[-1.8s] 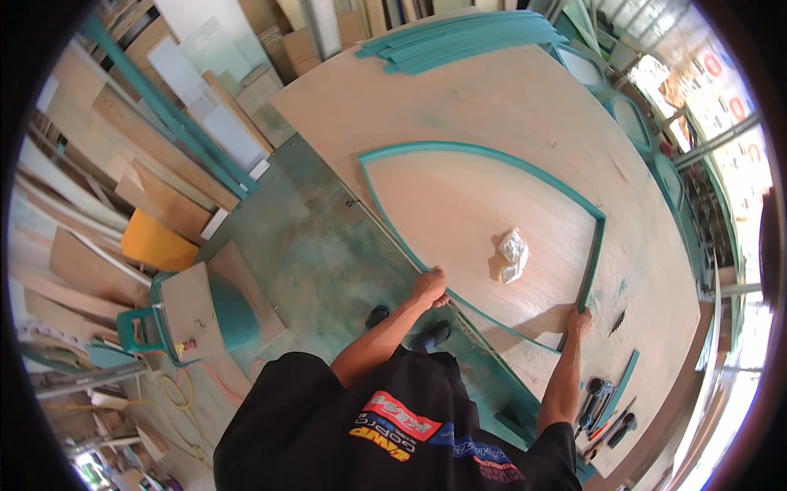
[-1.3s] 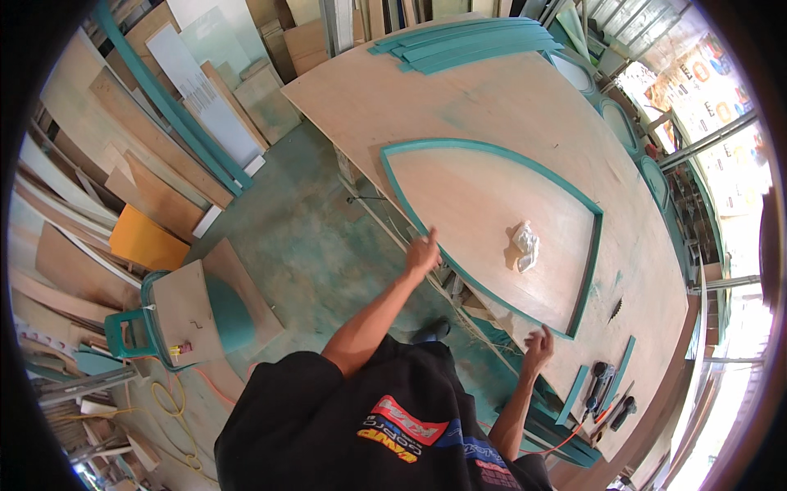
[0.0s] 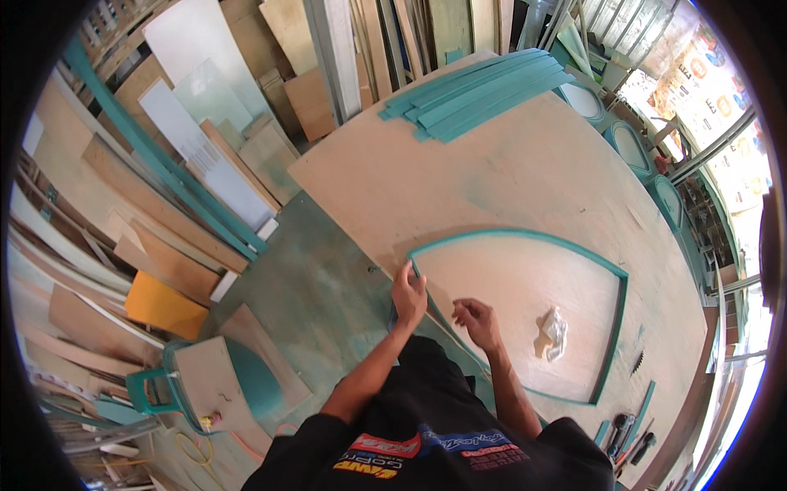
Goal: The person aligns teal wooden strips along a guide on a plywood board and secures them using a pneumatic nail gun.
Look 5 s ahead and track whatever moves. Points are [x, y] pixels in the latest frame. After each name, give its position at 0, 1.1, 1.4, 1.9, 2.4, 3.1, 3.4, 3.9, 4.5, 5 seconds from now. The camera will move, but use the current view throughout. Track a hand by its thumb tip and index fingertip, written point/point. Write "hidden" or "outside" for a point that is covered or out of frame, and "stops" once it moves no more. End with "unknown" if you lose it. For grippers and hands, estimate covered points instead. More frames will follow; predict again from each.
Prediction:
long teal wooden strip: hidden [494, 97] [452, 128] [432, 175] [395, 237] [383, 339] [436, 372] [390, 317] [264, 455] [258, 466]
white plastic glue bag: [553, 334] [553, 334] [553, 334] [553, 334] [553, 334] [553, 334] [553, 334] [553, 334] [534, 335] [538, 363]
left hand: [425, 278]/[410, 263] [290, 273]/[288, 277] [261, 229]/[260, 230] [362, 176]/[364, 179] [443, 174]/[438, 191] [393, 295]/[394, 300] [446, 338]/[450, 341] [371, 246]/[381, 253] [182, 456]/[186, 448] [199, 467]/[196, 460]
right hand: [460, 307]/[455, 305] [429, 145]/[442, 149] [379, 189]/[412, 188] [342, 278]/[373, 281] [310, 374]/[330, 361] [372, 443]/[392, 440] [428, 484]/[441, 474] [518, 415]/[533, 401] [528, 344]/[530, 314] [526, 356]/[526, 335]

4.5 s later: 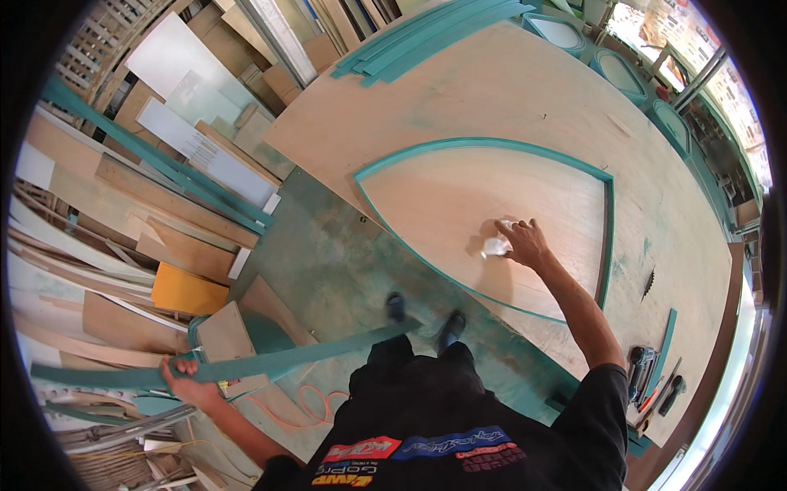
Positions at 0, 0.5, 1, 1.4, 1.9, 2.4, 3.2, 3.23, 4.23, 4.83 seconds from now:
long teal wooden strip: [234, 368] [248, 401] [195, 341] [197, 349] [228, 379] [255, 405] [272, 426] [272, 426] [276, 417] [275, 414]
white plastic glue bag: [499, 241] [477, 248] [404, 305] [369, 277] [370, 209] [384, 170] [376, 167] [376, 168] [395, 185] [422, 221]
left hand: [163, 363]/[167, 357] [193, 400]/[193, 395] [208, 330]/[210, 327] [219, 341]/[222, 340] [250, 373]/[254, 374] [274, 398]/[278, 397] [288, 414]/[292, 413] [288, 414]/[292, 412] [292, 408]/[295, 407] [292, 407]/[294, 406]
right hand: [504, 257]/[499, 223] [474, 250]/[473, 230] [414, 281]/[414, 288] [379, 250]/[385, 260] [371, 204]/[379, 195] [373, 170]/[387, 157] [372, 172]/[376, 156] [372, 172]/[376, 156] [385, 185]/[389, 171] [417, 225]/[423, 218]

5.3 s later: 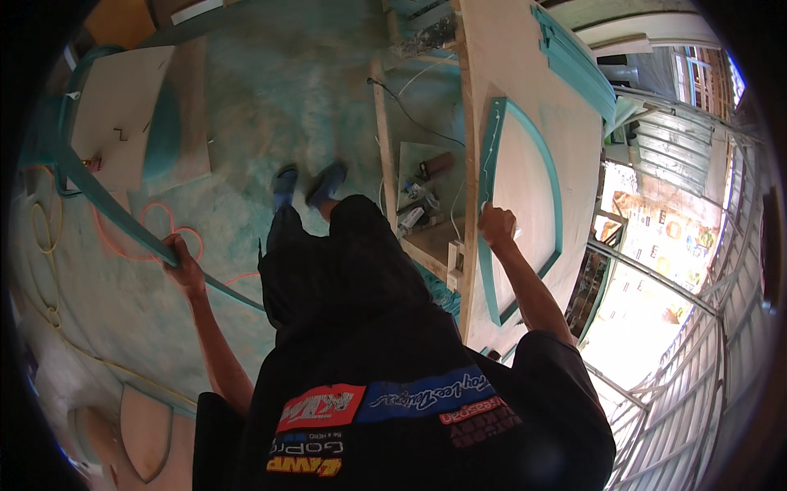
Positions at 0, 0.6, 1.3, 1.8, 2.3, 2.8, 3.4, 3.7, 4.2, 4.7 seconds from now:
long teal wooden strip: [145, 239] [177, 268] [291, 202] [384, 158] [406, 124] [394, 84] [414, 67] [408, 62] [401, 69] [393, 51]
white plastic glue bag: [510, 230] [474, 264] [462, 315] [467, 299] [468, 293] [465, 287] [461, 266] [458, 247] [446, 222] [440, 221]
left hand: [176, 238]/[177, 236] [216, 276]/[218, 276] [305, 232]/[299, 234] [349, 213]/[340, 210] [360, 183]/[352, 178] [354, 148]/[349, 145] [370, 123]/[369, 118] [362, 112]/[361, 109] [359, 117]/[355, 115] [352, 105]/[348, 104]
right hand: [485, 214]/[489, 215] [473, 254]/[476, 253] [479, 324]/[477, 315] [477, 315]/[478, 307] [476, 308]/[477, 302] [474, 304]/[474, 297] [468, 284]/[469, 276] [462, 268]/[464, 259] [455, 236]/[454, 227] [455, 230]/[451, 221]

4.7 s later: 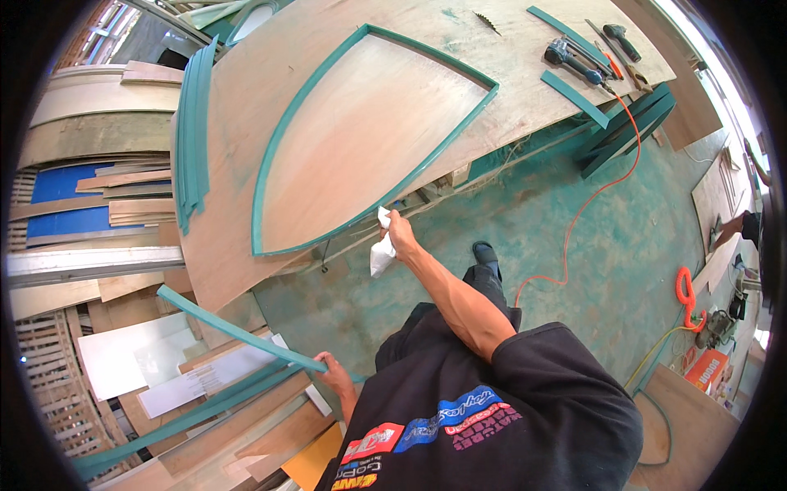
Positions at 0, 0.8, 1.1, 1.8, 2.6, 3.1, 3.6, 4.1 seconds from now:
long teal wooden strip: [283, 352] [287, 341] [275, 345] [312, 424] [339, 374] [365, 270] [373, 244] [374, 240]
white plastic glue bag: [382, 248] [421, 220] [474, 156] [536, 13] [520, 32] stops
left hand: [326, 354]/[327, 355] [328, 345]/[331, 345] [310, 339]/[311, 341] [242, 453]/[244, 442] [270, 421]/[283, 400] [298, 283]/[295, 294] [300, 247]/[293, 256] [298, 245]/[300, 249]
right hand: [392, 210]/[384, 220] [428, 183]/[421, 193] [493, 126]/[479, 127] [520, 27]/[528, 22] [465, 264]/[425, 260] [556, 197]/[539, 190] [563, 224]/[547, 216] [567, 227]/[548, 218]

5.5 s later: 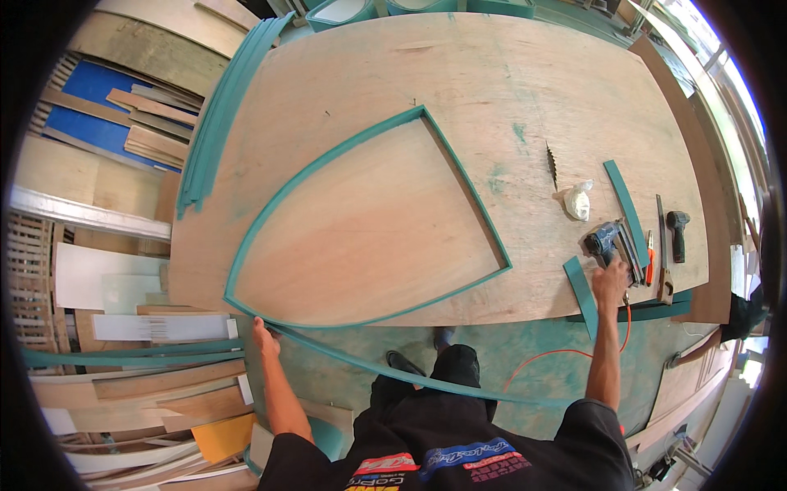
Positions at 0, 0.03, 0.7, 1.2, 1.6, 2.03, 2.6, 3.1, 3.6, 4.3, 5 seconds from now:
long teal wooden strip: [357, 361] [359, 358] [359, 356] [368, 347] [363, 344] [377, 343] [377, 352] [382, 345] [374, 342] [370, 358] [342, 339]
left hand: [255, 316]/[260, 312] [257, 315]/[263, 310] [261, 313]/[268, 310] [261, 308]/[266, 304] [262, 305]/[266, 300] [266, 300]/[272, 297] [255, 308]/[263, 307] [253, 300]/[257, 296] [257, 291]/[263, 289] [256, 308]/[262, 304] [271, 311]/[277, 306]
right hand: [594, 271]/[610, 253] [583, 270]/[600, 255] [514, 252]/[509, 252] [513, 243]/[510, 247] [521, 231]/[524, 231] [610, 242]/[616, 237] [596, 283]/[594, 270] [578, 312]/[561, 299] [574, 308]/[564, 304] [607, 268]/[628, 248] [626, 258]/[630, 235]

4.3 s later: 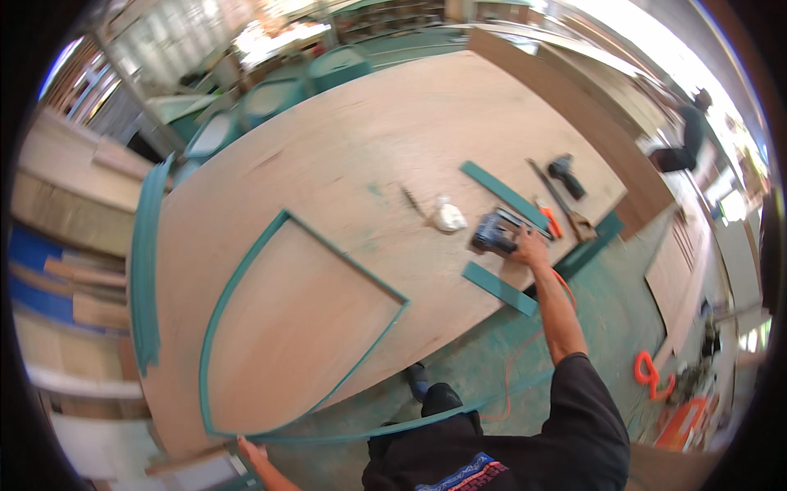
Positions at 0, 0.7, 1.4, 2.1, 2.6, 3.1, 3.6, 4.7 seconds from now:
long teal wooden strip: [357, 437] [319, 429] [295, 434] [312, 435] [326, 428] [293, 434] [324, 482] [309, 488]
blue pneumatic nail gun: [507, 236] [514, 228] [287, 382] [592, 438] [550, 474] outside [226, 457] [231, 448]
left hand: [237, 430]/[241, 425] [250, 427]/[253, 422] [246, 421]/[251, 416] [249, 420]/[254, 413] [253, 419]/[259, 414] [251, 420]/[255, 414] [260, 420]/[263, 409] [263, 426]/[265, 416]
right hand: [517, 256]/[527, 228] [527, 238]/[521, 217] [278, 397]/[293, 366] [612, 428]/[608, 406] [554, 456]/[557, 452] outside [233, 462]/[226, 450] [240, 453]/[231, 439]

